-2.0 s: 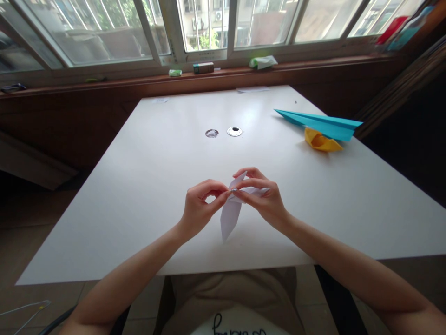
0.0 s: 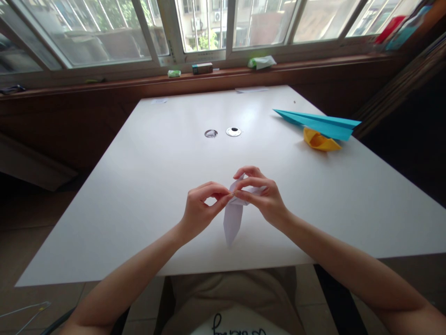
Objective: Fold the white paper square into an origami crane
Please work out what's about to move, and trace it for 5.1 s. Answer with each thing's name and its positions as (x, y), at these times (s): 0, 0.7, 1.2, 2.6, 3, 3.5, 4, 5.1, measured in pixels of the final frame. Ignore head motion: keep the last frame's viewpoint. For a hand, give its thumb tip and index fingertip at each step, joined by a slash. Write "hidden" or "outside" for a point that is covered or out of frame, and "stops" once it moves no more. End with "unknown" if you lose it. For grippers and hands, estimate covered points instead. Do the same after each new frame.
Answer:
white paper origami crane: (236, 202) (234, 203) (236, 197) (227, 192) (226, 191) stops
left hand: (231, 198)/(230, 198) (224, 186)/(221, 190) (229, 190)/(228, 189) (225, 187)/(222, 185) (220, 187)/(219, 189) (220, 182)/(218, 184) (223, 186)/(220, 191) (222, 182)/(221, 187)
right hand: (235, 192)/(234, 194) (240, 177)/(236, 177) (241, 177)/(240, 176) (233, 187)/(234, 187) (235, 188)/(235, 188) (235, 186)/(238, 183) (230, 185)/(231, 183) (232, 184)/(234, 184)

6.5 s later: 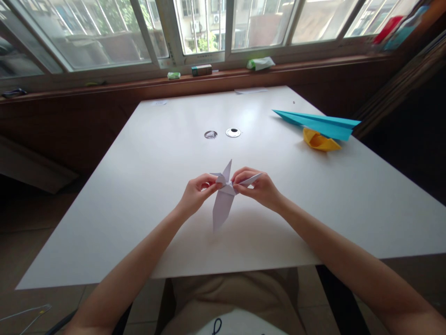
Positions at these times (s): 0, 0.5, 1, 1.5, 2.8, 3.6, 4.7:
white paper origami crane: (226, 190) (228, 196) (223, 189) (222, 186) (228, 179) (226, 189) (233, 197)
left hand: (222, 185)/(222, 185) (221, 186)/(221, 188) (220, 181)/(217, 183) (218, 181)/(216, 180) (225, 189)/(223, 175) (231, 200)/(223, 188) (233, 207)/(233, 197)
right hand: (234, 188)/(235, 189) (235, 192)/(235, 191) (231, 187)/(232, 184) (234, 182)/(233, 184) (238, 176)/(241, 177) (234, 189)/(234, 192) (241, 175)/(246, 184)

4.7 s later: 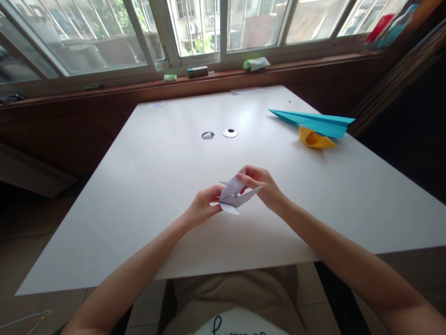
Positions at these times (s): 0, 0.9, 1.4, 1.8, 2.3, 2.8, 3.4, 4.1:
white paper origami crane: (230, 197) (220, 195) (229, 201) (229, 200) (227, 201) (224, 202) (223, 204) (221, 206)
left hand: (230, 207)/(230, 196) (225, 205)/(227, 194) (228, 208)/(225, 202) (228, 206)/(226, 202) (219, 204)/(225, 201) (215, 199)/(220, 198) (212, 197)/(219, 197) (216, 198)/(219, 195)
right hand: (236, 175)/(242, 184) (241, 184)/(228, 176) (239, 184)/(227, 178) (236, 187)/(226, 182) (238, 190)/(231, 194) (240, 197)/(237, 207) (234, 200)/(241, 211) (235, 202)/(256, 208)

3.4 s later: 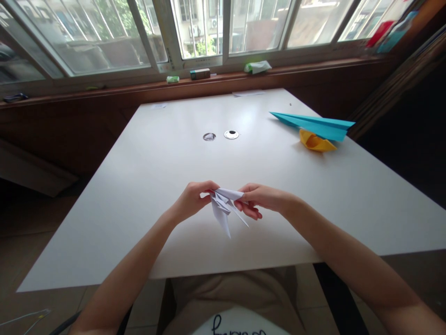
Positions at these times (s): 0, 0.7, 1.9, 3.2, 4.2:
white paper origami crane: (224, 204) (221, 205) (216, 175) (219, 184) (220, 182)
left hand: (213, 196)/(219, 196) (217, 197)/(220, 194) (212, 181)/(212, 180) (224, 195)/(225, 191) (222, 193)/(223, 192)
right hand: (235, 200)/(241, 211) (236, 202)/(255, 208) (226, 188)/(226, 189) (240, 184)/(238, 186) (239, 184)/(236, 186)

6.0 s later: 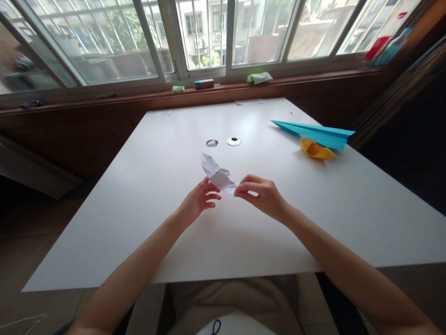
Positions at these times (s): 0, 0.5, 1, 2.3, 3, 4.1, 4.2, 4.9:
white paper origami crane: (219, 178) (219, 178) (224, 184) (224, 202) (225, 203) (226, 198) (226, 196) (224, 195)
left hand: (209, 177)/(219, 185) (212, 183)/(219, 185) (222, 194)/(222, 190) (216, 195)/(223, 197) (219, 202)/(226, 202) (222, 202)/(225, 197) (222, 202)/(223, 196) (220, 198)/(216, 196)
right hand: (237, 193)/(237, 197) (241, 191)/(238, 195) (240, 191)/(239, 192) (241, 186)/(245, 190) (238, 190)/(242, 192) (231, 199)/(238, 188) (232, 197)/(240, 187) (242, 184)/(245, 183)

